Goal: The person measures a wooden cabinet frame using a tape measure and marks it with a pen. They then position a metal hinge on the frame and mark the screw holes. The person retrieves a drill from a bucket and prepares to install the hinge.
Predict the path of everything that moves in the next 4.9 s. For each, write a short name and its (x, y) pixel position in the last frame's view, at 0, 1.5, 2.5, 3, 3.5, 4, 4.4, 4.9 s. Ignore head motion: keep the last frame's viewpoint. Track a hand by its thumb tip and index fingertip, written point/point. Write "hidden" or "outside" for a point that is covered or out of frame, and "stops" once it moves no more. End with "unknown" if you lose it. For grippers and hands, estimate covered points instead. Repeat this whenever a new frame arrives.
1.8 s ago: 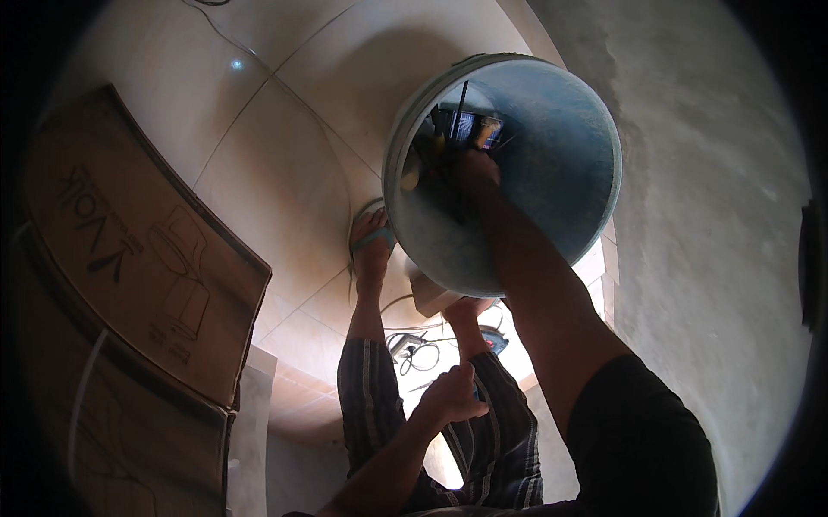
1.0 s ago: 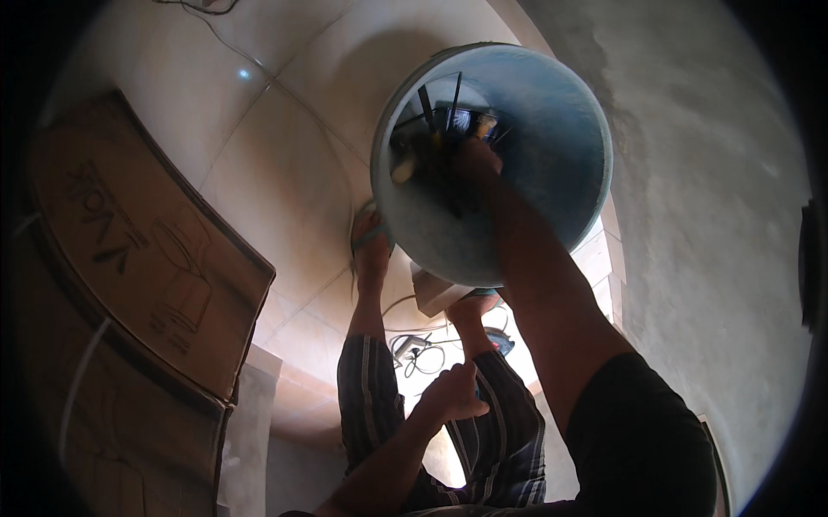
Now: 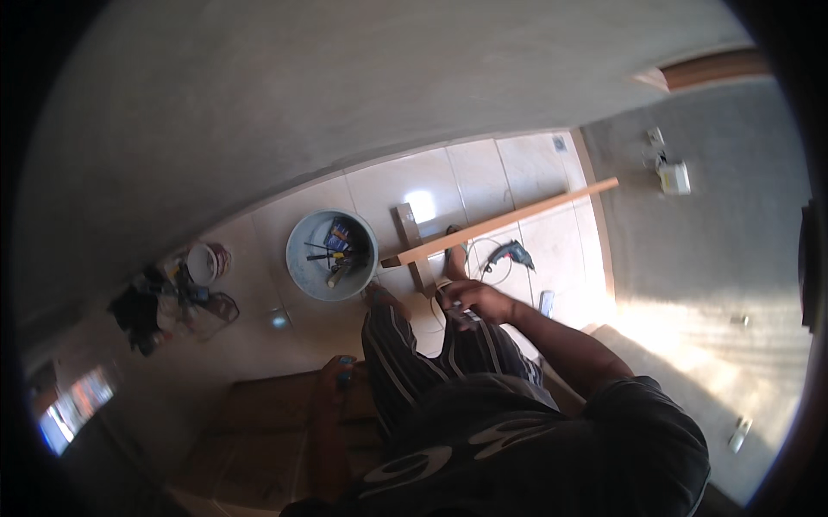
blue and black tape measure: (344, 371) hidden hidden hidden (511, 342) (482, 301) (486, 285) (488, 288)
teal corded electric drill: (511, 253) (511, 253) (511, 253) (511, 253) (511, 253) (508, 250) (533, 244) (555, 248)
left hand: (347, 365)/(352, 359) (502, 411)/(495, 412) (486, 445)/(480, 440) (496, 437)/(493, 434) (523, 342)/(514, 345) (493, 306)/(485, 301) (494, 288)/(487, 284) (495, 295)/(491, 285)
right hand: (457, 307)/(451, 308) (593, 360)/(590, 360) (579, 395)/(579, 397) (603, 398)/(601, 399) (586, 350)/(588, 351) (515, 262)/(513, 241) (532, 253)/(537, 237) (557, 260)/(559, 244)

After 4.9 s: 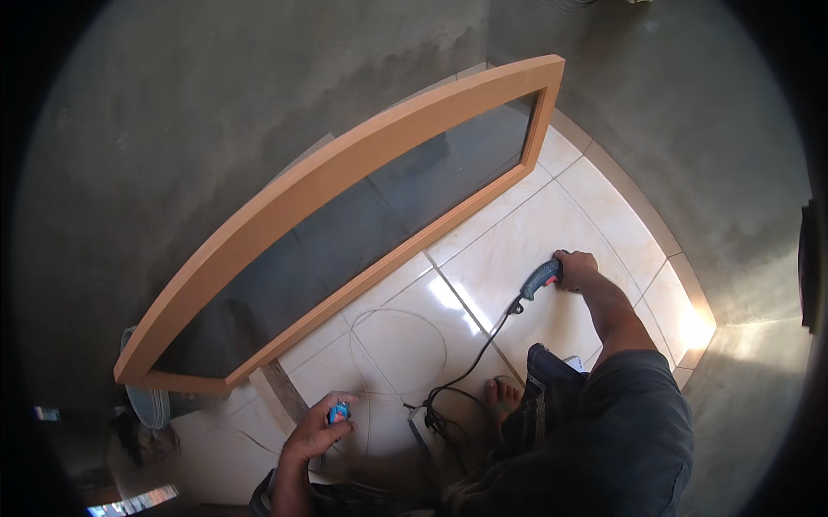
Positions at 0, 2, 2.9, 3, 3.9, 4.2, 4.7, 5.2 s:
blue and black tape measure: (339, 412) (283, 404) (223, 386) (211, 383) (175, 232) (223, 216) (228, 225) (236, 223)
left hand: (356, 424)/(354, 403) (299, 414)/(280, 391) (198, 389)/(214, 378) (192, 390)/(204, 380) (116, 367)/(121, 369) (123, 348)/(129, 351) (127, 355)/(122, 362) (258, 285)/(199, 255)

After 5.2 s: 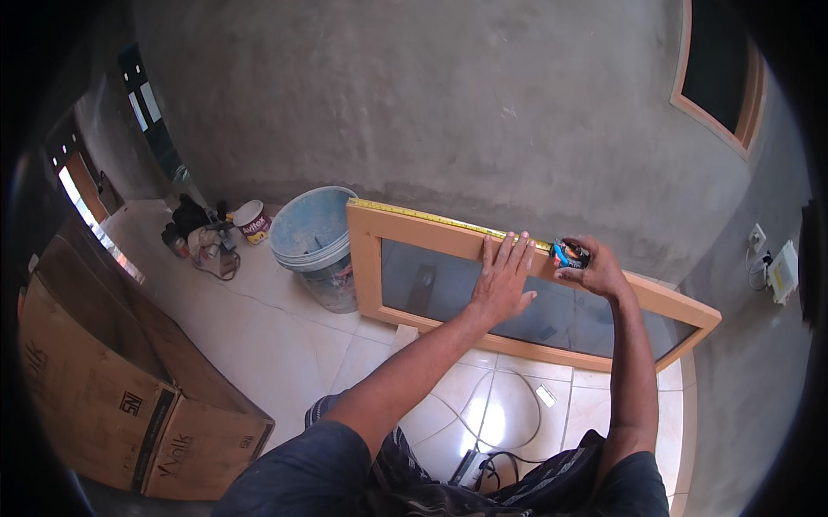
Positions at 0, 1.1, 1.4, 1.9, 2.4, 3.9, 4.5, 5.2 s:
black pen: hidden hidden (600, 246) (481, 202) (468, 205) (468, 205) (551, 205) hidden
left hand: (533, 292)/(531, 242) (539, 291)/(543, 247) (541, 290)/(544, 243) (553, 284)/(550, 247) (551, 284)/(546, 244) (552, 284)/(547, 246) (544, 286)/(549, 249) (539, 283)/(530, 255)
right hand: (560, 277)/(567, 243) (560, 279)/(564, 241) (576, 248)/(581, 228) (457, 199)/(455, 211) (451, 213)/(456, 216) (450, 214)/(454, 219) (527, 214)/(530, 189) (559, 294)/(555, 269)

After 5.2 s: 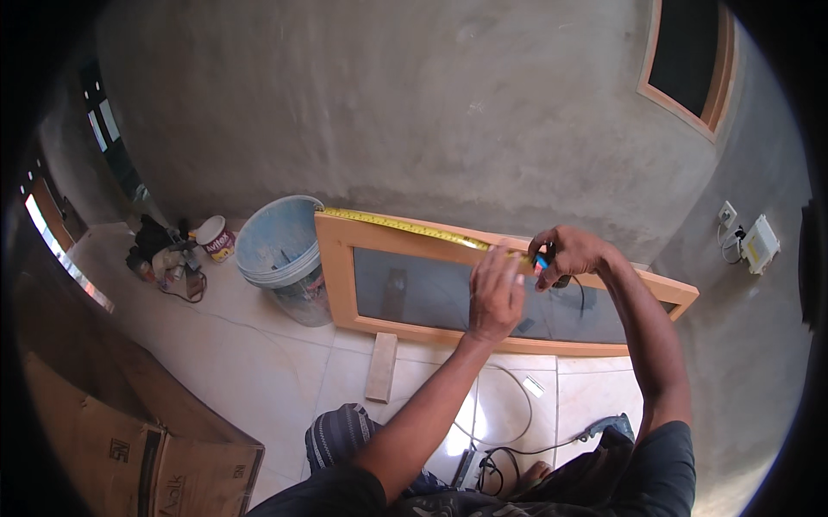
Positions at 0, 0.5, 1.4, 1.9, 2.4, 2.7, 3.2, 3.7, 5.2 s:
blue and black tape measure: (549, 265) (518, 329) (593, 369) (632, 352) (623, 297) (614, 288) (612, 276) (580, 266) (594, 324)
black pen: hidden hidden (663, 310) (681, 320) (707, 296) (700, 288) (706, 286) (686, 270) (690, 343)
left hand: (522, 279)/(510, 252) (487, 291)/(499, 289) (589, 338)/(574, 356) (629, 334)/(612, 346) (625, 277)/(611, 276) (615, 267)/(597, 275) (603, 259)/(584, 260) (600, 263)/(584, 260) (611, 309)/(599, 314)
right hand: (543, 289)/(536, 264) (517, 344)/(499, 323) (659, 298)/(654, 297) (672, 309)/(672, 308) (700, 286)/(700, 289) (691, 283)/(691, 288) (699, 282)/(698, 289) (677, 267)/(676, 278) (694, 337)/(689, 338)

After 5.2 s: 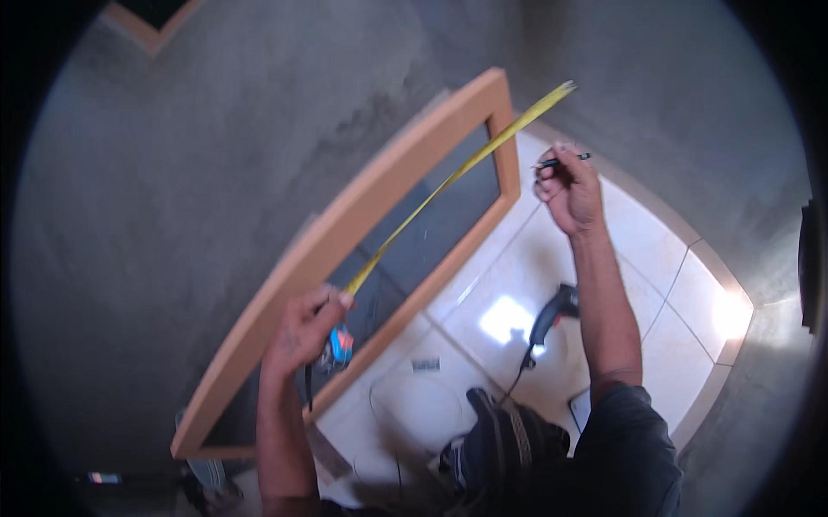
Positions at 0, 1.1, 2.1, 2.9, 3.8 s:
blue and black tape measure: (336, 349) (411, 394) (398, 408) stops
black pen: (561, 160) (453, 336) (205, 420) (192, 423) (218, 394)
metal butt hinge: (426, 364) (431, 358) (187, 457) (188, 459) (215, 440)
left hand: (347, 299)/(348, 310) (426, 395)/(418, 392) (204, 437)/(194, 418) (200, 455)/(190, 439) (213, 435)/(219, 429)
right hand: (560, 146)/(553, 154) (448, 347)/(451, 340) (216, 445)/(216, 433) (186, 432)/(198, 431) (214, 408)/(225, 406)

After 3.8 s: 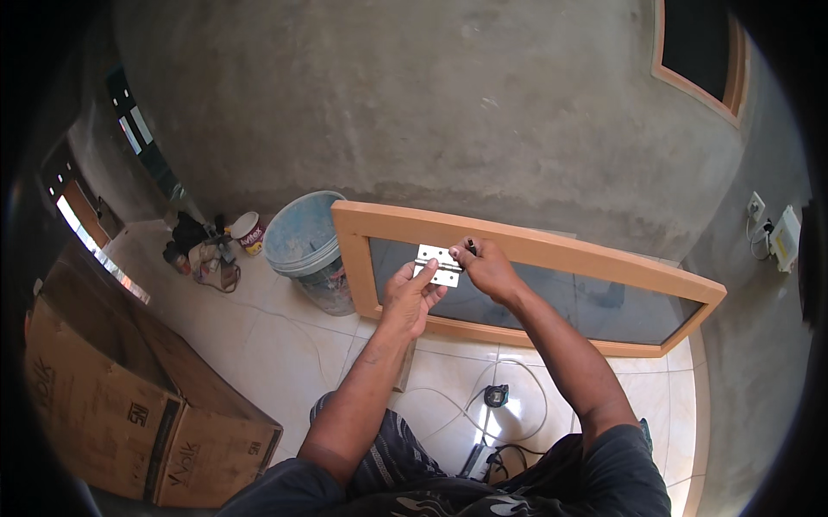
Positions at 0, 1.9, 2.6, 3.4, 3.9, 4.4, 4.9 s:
black pen: (471, 247) hidden hidden (489, 277) (488, 275) (501, 288) (505, 288)
metal butt hinge: (439, 265) (435, 259) (401, 260) (391, 236) (389, 225) (414, 211) (411, 212)
wooden frame with glass pane: (520, 284) (500, 308) (503, 321) (499, 330) (498, 335) (491, 345) (491, 343)
left hand: (432, 260)/(435, 262) (426, 260)/(427, 265) (434, 282)/(443, 287) (432, 281)/(441, 286) (431, 281)/(443, 290) stops
right hand: (452, 249)/(456, 258) (475, 283)/(456, 267) (480, 300)/(455, 279) (481, 299)/(453, 278) (481, 299)/(452, 275) (478, 296)/(467, 269) (479, 295)/(468, 271)

